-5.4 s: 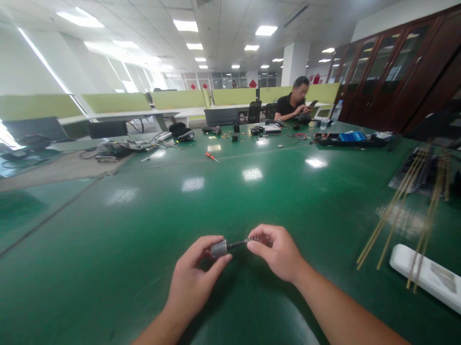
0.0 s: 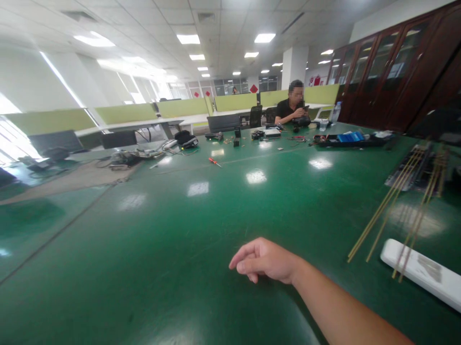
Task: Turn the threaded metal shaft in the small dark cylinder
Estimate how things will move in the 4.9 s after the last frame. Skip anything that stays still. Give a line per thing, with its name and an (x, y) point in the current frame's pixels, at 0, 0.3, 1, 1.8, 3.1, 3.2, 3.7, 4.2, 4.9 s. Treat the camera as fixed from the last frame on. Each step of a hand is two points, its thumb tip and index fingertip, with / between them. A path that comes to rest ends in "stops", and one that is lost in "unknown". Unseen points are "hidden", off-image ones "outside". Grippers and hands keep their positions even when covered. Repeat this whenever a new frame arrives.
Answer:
right hand: (234, 274)/(230, 271) (236, 261)/(234, 249) (244, 261)/(236, 246) (239, 259)/(234, 252) (239, 258)/(236, 255) (240, 257)/(236, 254) stops

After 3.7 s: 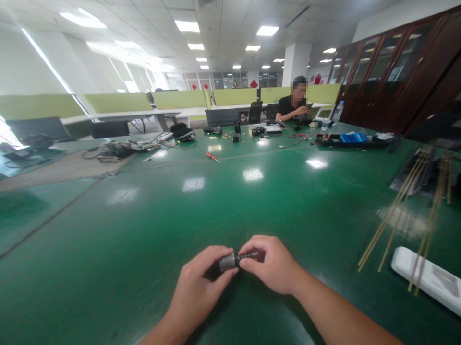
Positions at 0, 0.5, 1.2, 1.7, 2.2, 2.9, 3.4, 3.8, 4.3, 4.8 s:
small dark metal cylinder with threaded shaft: (233, 261) (234, 261) (233, 260) (232, 259) (231, 259) (230, 257) (228, 257) stops
right hand: (243, 264)/(239, 260) (243, 262)/(239, 259) (244, 260)/(239, 258) (245, 260)/(240, 258) (245, 259)/(241, 257) (245, 257)/(242, 255) (246, 256)/(242, 253) stops

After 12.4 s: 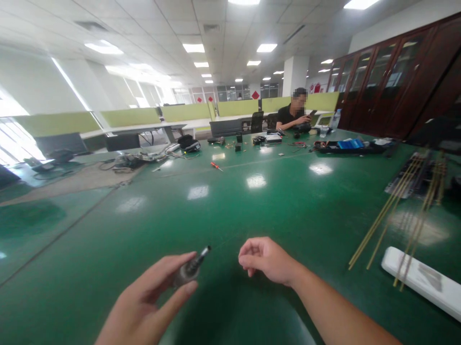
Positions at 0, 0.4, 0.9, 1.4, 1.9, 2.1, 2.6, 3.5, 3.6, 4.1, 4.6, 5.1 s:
small dark metal cylinder with threaded shaft: hidden (226, 253) (233, 258) stops
right hand: (239, 262)/(241, 257) (244, 262)/(240, 236) (244, 266)/(238, 252) (241, 265)/(237, 259) (241, 264)/(237, 261) (241, 263)/(237, 261) (241, 263)/(237, 261) (241, 262)/(238, 260) stops

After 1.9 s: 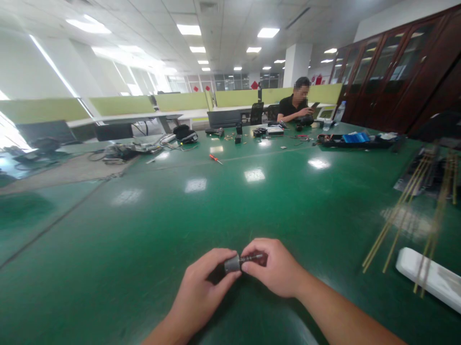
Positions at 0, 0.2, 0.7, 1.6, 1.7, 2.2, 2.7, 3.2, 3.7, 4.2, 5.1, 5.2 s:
right hand: (244, 267)/(240, 264) (245, 267)/(241, 264) (245, 267)/(240, 264) (245, 265)/(241, 263) (245, 265)/(241, 264) (246, 264)/(242, 263) (246, 264)/(243, 262) (245, 263)/(243, 260) (247, 260)/(245, 260) (248, 258)/(246, 258) (249, 255)/(248, 255) (249, 255)/(248, 254)

